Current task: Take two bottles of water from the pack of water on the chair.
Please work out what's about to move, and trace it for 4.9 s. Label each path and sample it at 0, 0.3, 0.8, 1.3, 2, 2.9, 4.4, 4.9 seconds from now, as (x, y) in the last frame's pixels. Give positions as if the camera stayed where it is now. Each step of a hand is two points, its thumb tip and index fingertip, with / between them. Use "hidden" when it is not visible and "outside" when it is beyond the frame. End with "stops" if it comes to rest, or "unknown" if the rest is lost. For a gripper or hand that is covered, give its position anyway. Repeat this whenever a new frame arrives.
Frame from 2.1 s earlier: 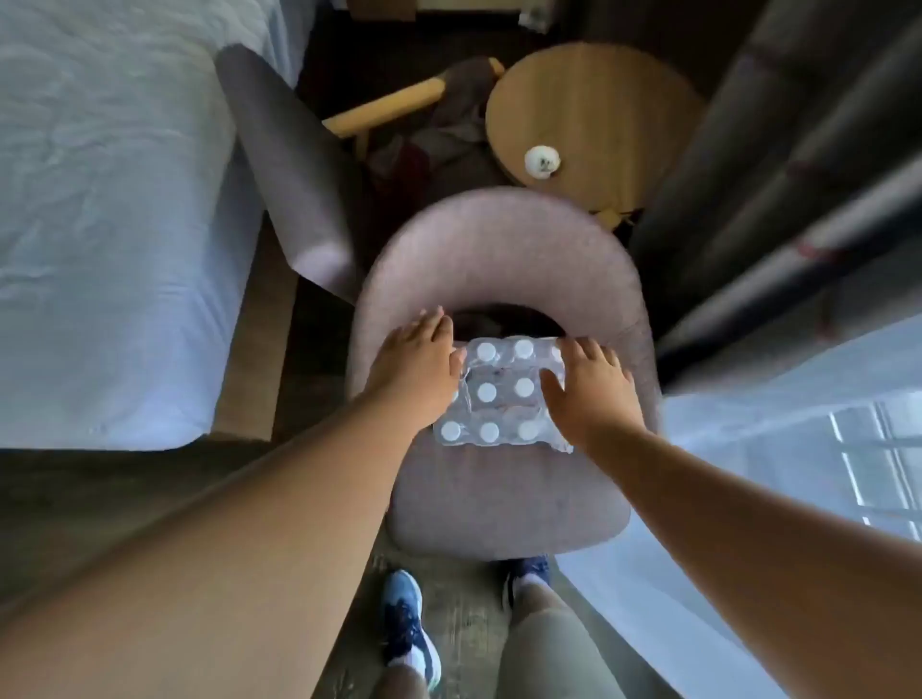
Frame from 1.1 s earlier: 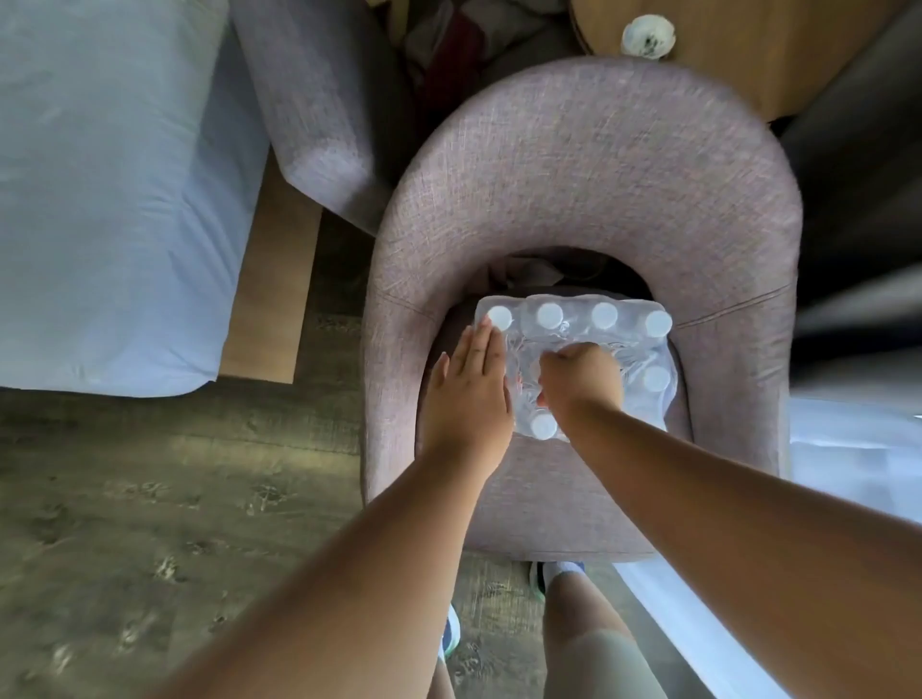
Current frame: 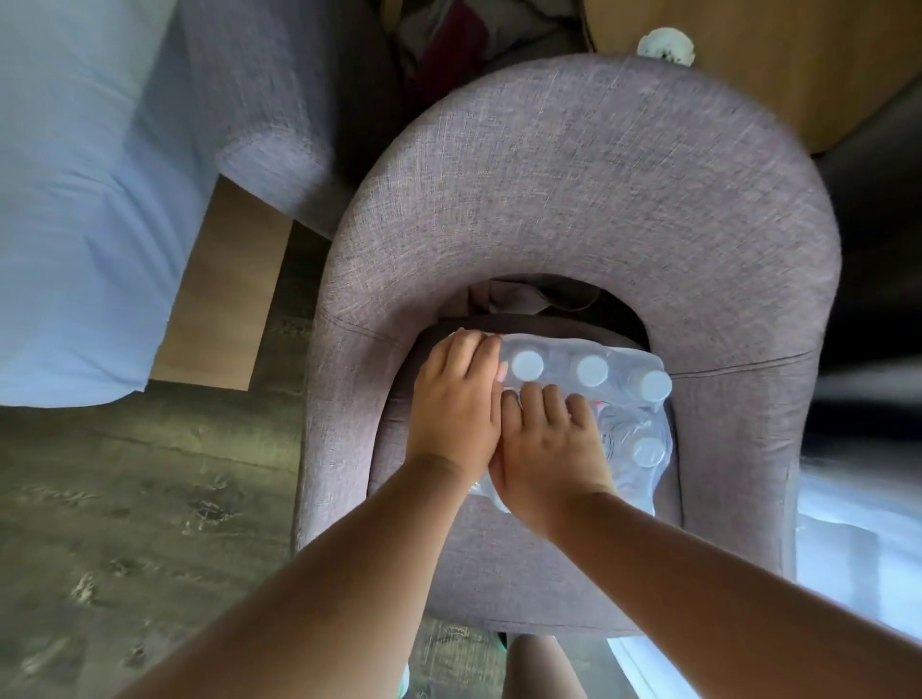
clear water bottle with red and white label: hidden hidden hidden hidden (581, 397) (548, 362) (499, 383) (502, 383)
clear water bottle with red and white label: (590, 464) (590, 464) (590, 464) (590, 464) (590, 464) (590, 464) (641, 438) (626, 455)
left hand: (492, 361)/(485, 340) (492, 366)/(486, 345) (485, 390)/(490, 350) (493, 393)/(494, 344) (480, 402)/(501, 341) (580, 418)/(551, 356) (543, 395)/(527, 366) (550, 392)/(537, 362)
right hand: (502, 438)/(521, 417) (529, 460)/(538, 447) (513, 471)/(531, 460) (524, 432)/(511, 402) (604, 354)/(613, 338) (557, 272)/(580, 279) (627, 318)/(642, 333) (643, 343)/(663, 327)

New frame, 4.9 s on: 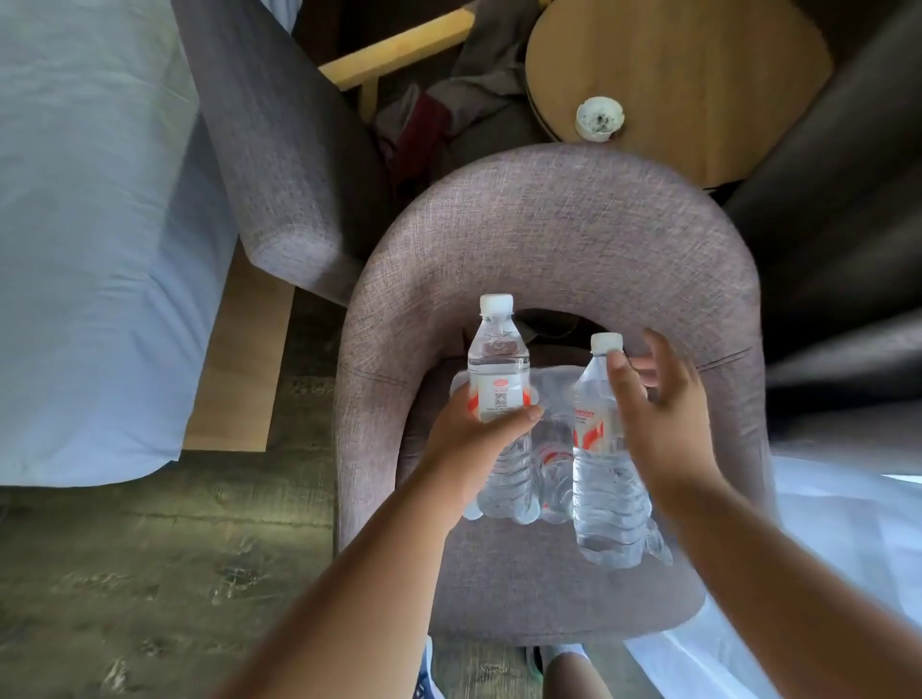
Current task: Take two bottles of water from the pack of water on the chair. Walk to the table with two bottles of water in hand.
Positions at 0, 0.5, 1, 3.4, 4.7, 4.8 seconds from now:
right hand: (608, 358)/(626, 343) (566, 461)/(625, 475) (573, 439)/(594, 464) unknown

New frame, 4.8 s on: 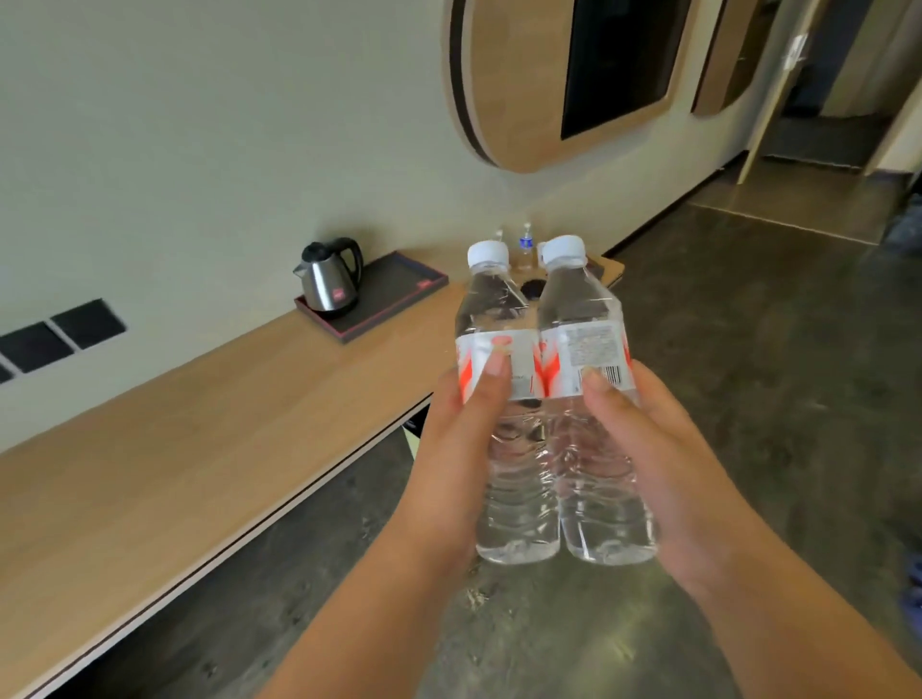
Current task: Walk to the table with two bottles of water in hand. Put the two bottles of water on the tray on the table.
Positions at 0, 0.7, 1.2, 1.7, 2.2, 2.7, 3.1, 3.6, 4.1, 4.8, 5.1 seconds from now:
clear water bottle with red and white label: (504, 404) (423, 219) (418, 238) (406, 284) (403, 283) (404, 282) (407, 265) (406, 272) (403, 266) (386, 217) (380, 222)
clear water bottle with red and white label: (591, 402) (460, 217) (439, 229) (424, 269) (422, 272) (423, 267) (423, 245) (420, 257) (419, 246) (398, 208) (393, 214)
left hand: (504, 355)/(532, 352) (437, 220)/(430, 211) (431, 244)/(418, 232) (419, 288)/(402, 281) (417, 286)/(401, 279) (419, 287)/(379, 272) (401, 258)/(394, 248) (404, 261)/(396, 263) (400, 254)/(390, 257) (379, 208)/(375, 209) (374, 211)/(368, 214)
right hand: (587, 373)/(569, 346) (452, 230)/(444, 211) (440, 243)/(425, 224) (432, 281)/(417, 267) (432, 284)/(414, 271) (429, 276)/(410, 263) (416, 239)/(413, 238) (417, 246)/(413, 247) (417, 237)/(414, 238) (392, 198)/(387, 199) (390, 204)/(386, 205)

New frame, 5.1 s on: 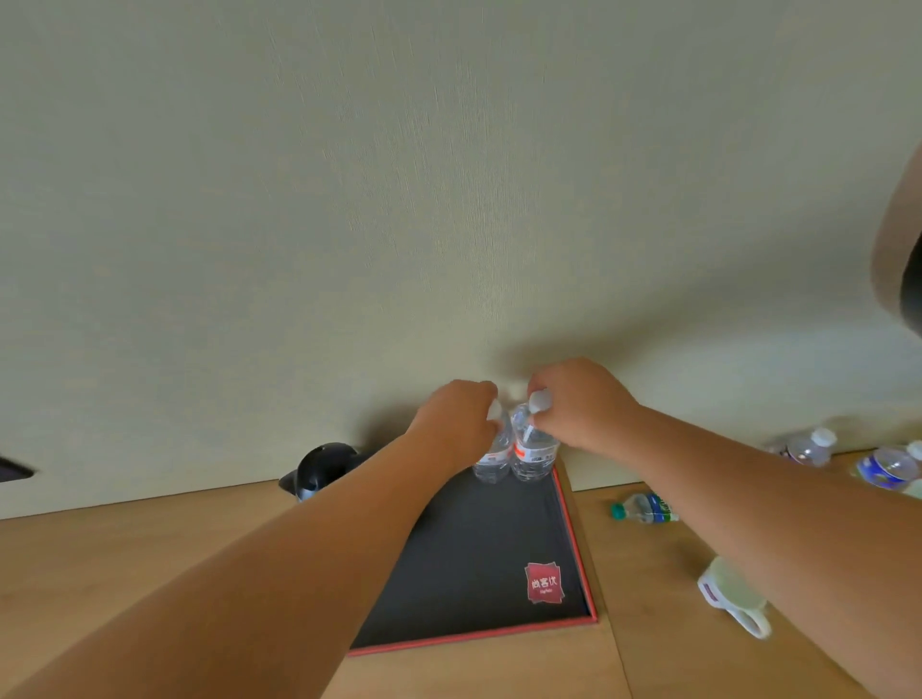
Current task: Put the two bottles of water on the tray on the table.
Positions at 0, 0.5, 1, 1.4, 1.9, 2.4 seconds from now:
left hand: (495, 414)/(482, 408) (492, 410)/(483, 394) (476, 407)/(475, 393) (489, 405)/(473, 391) (499, 392)/(486, 381) (489, 414)/(471, 390)
right hand: (540, 413)/(533, 403) (537, 401)/(534, 401) (519, 392)/(533, 390) (534, 395)/(531, 403) (532, 398)/(541, 397) (531, 409)/(521, 391)

